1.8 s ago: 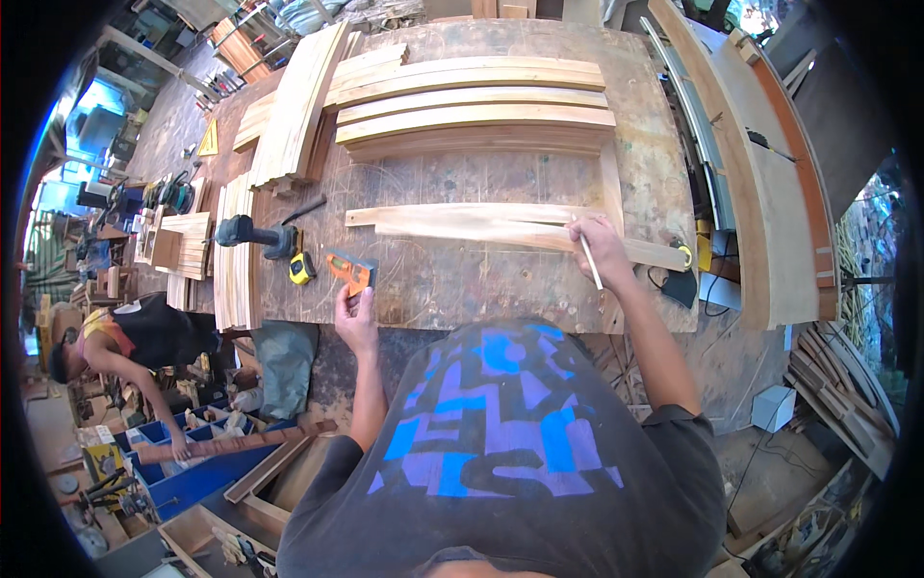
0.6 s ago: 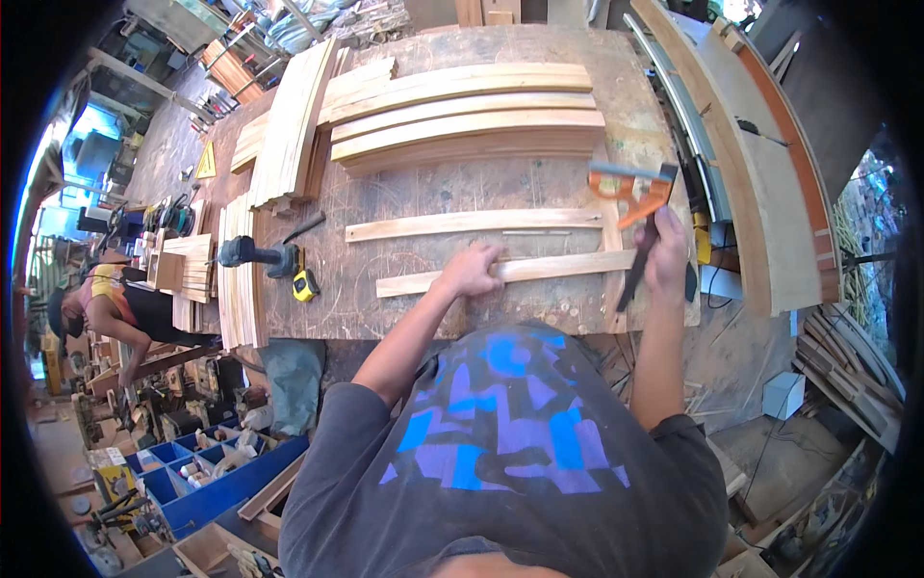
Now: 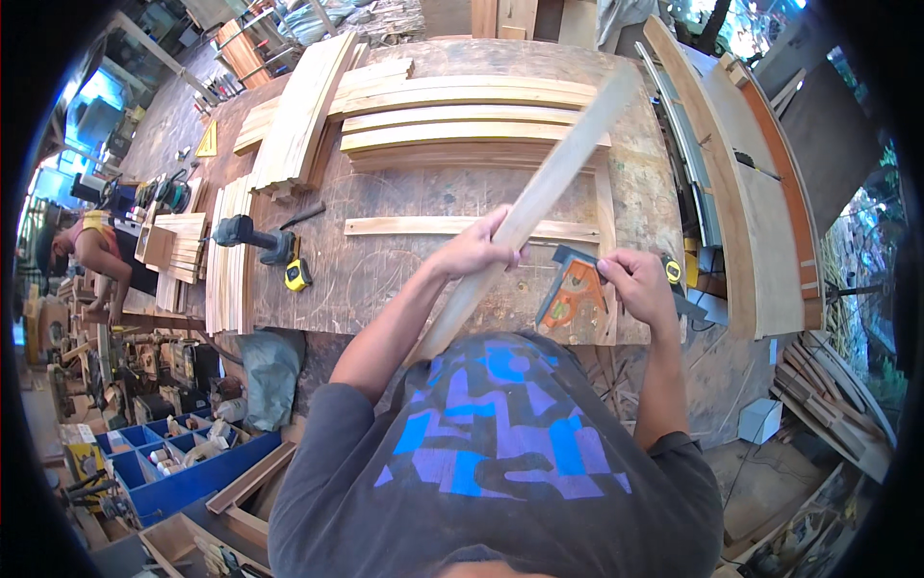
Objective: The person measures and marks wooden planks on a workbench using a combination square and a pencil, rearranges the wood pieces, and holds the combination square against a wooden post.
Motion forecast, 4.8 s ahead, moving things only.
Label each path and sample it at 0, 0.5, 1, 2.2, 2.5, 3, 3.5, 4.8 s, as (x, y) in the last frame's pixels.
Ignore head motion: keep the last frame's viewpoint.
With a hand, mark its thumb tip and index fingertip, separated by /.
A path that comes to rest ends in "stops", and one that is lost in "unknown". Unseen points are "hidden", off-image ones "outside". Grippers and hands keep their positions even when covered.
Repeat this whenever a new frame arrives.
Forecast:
orange combination square with steel ruler: (580, 277) (546, 198) (537, 202) (577, 213) (637, 237) (578, 289) (544, 275) (583, 179)
long light wooden plank: (517, 225) (497, 163) (495, 164) (519, 188) (499, 228) (457, 224) (500, 180) (519, 156)
left hand: (515, 262)/(525, 231) (503, 189)/(511, 142) (499, 191)/(510, 145) (522, 216)/(528, 179) (502, 262)/(499, 236) (468, 253)/(471, 225) (459, 157)/(495, 143) (471, 118)/(523, 126)
right hand: (603, 263)/(600, 270) (577, 182)/(574, 192) (561, 175)/(559, 187) (602, 192)/(599, 203) (642, 202)/(655, 203) (566, 262)/(589, 269) (554, 235)/(558, 253) (592, 140)/(609, 145)

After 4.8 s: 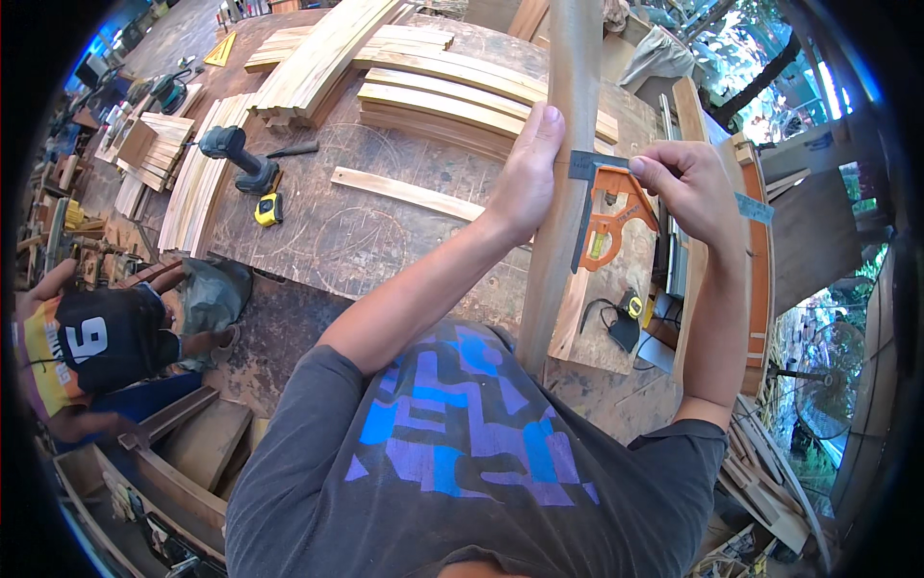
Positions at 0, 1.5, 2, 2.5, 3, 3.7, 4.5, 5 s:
orange combination square with steel ruler: (612, 194) (624, 225) (616, 224) (597, 211) (584, 198) (575, 199) stops
long light wooden plank: (570, 152) (599, 139) (587, 144) (556, 147) (544, 145) (533, 148) stops
left hand: (543, 102)/(581, 127) (568, 135)/(605, 136) (555, 140)/(594, 143) (562, 190)/(567, 140) (553, 176)/(547, 122) (543, 175)/(540, 127) stops
right hand: (635, 163)/(643, 172) (659, 204)/(661, 203) (649, 202)/(651, 202) (624, 185)/(625, 188) (605, 174)/(610, 175) (587, 223)/(582, 214) (568, 197)/(567, 186) (564, 196)/(563, 186)

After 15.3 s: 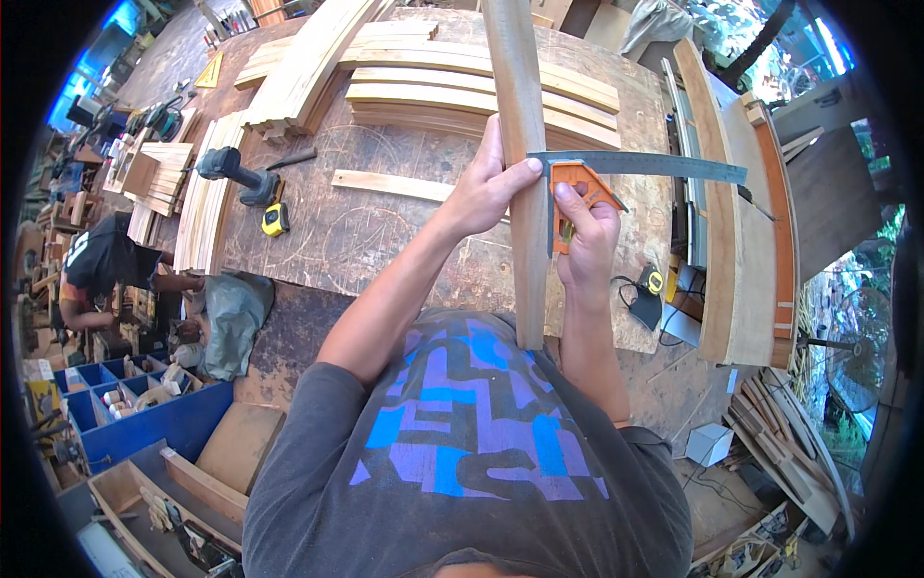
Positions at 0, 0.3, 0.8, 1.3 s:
long light wooden plank: (523, 137) (522, 137) (521, 137) (547, 138)
left hand: (542, 163)/(526, 110) (540, 162)/(527, 112) (523, 170)/(525, 114) (558, 218)/(554, 169)
right hand: (558, 186)/(560, 171) (559, 186)/(559, 173) (557, 185)/(556, 171) (579, 184)/(579, 173)

